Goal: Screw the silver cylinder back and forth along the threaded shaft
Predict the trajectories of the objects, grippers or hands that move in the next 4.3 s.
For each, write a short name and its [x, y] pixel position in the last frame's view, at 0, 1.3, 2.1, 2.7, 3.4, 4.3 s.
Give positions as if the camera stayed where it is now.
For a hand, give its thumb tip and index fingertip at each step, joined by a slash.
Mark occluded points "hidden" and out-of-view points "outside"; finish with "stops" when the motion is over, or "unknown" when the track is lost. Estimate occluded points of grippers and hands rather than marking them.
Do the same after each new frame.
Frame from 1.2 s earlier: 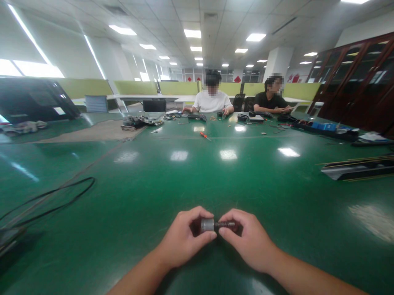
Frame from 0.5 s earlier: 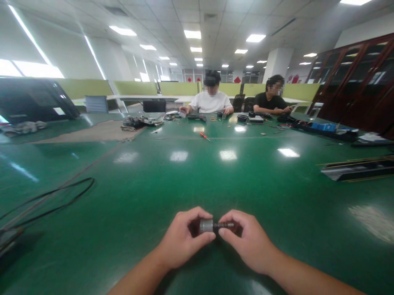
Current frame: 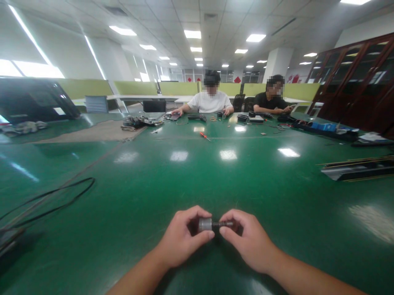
silver cylinder with threaded shaft: [212, 224] [210, 222] [209, 221] [209, 221] [208, 221] [206, 218]
left hand: [214, 234]/[211, 222] [212, 230]/[209, 220] [211, 228]/[208, 219] [211, 229]/[208, 219] [210, 228]/[207, 217] [207, 225]/[204, 215]
right hand: [222, 230]/[220, 229] [224, 227]/[222, 228] [225, 225]/[224, 227] [225, 224]/[225, 227] [226, 224]/[226, 226] [226, 222]/[227, 224]

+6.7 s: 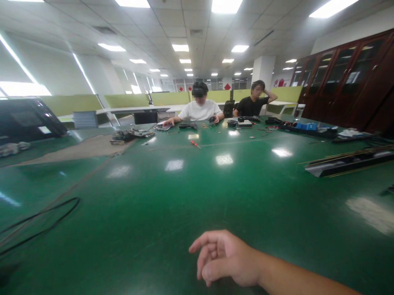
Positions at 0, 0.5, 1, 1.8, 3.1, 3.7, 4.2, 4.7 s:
silver cylinder with threaded shaft: hidden hidden [161, 257] [206, 238] stops
right hand: [200, 284]/[191, 255] [201, 290]/[190, 259] [206, 271]/[200, 230] [213, 245]/[207, 236] [209, 244]/[209, 244] [210, 244]/[210, 244] [209, 243]/[210, 244] [208, 242]/[209, 242]

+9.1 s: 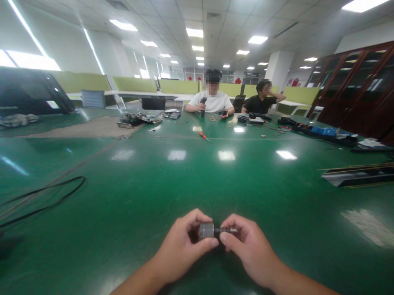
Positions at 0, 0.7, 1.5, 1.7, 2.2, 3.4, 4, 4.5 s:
left hand: [218, 240]/[211, 229] [218, 240]/[210, 227] [216, 238]/[209, 226] [217, 237]/[209, 226] [215, 236]/[208, 225] stops
right hand: [220, 234]/[223, 239] [220, 233]/[224, 239] [220, 232]/[224, 237] [220, 231]/[224, 237] [222, 231]/[224, 235] [224, 229]/[226, 232] stops

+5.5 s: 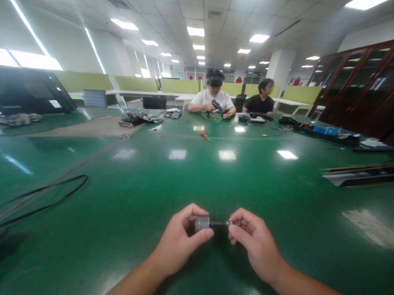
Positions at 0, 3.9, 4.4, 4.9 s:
silver cylinder with threaded shaft: [211, 223] hidden hidden [164, 234]
right hand: [228, 226]/[230, 231] [214, 278]/[205, 265] [212, 285]/[205, 269] [226, 232]/[223, 217]

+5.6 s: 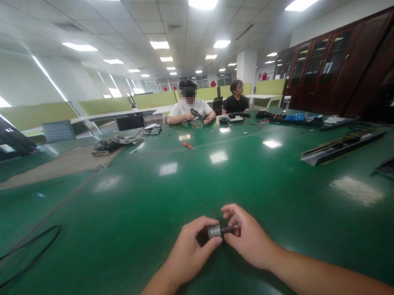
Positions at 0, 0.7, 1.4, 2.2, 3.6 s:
right hand: [230, 238]/[222, 214] [226, 236]/[220, 224] [223, 233]/[220, 231] [224, 232]/[223, 233] [223, 231]/[224, 232]

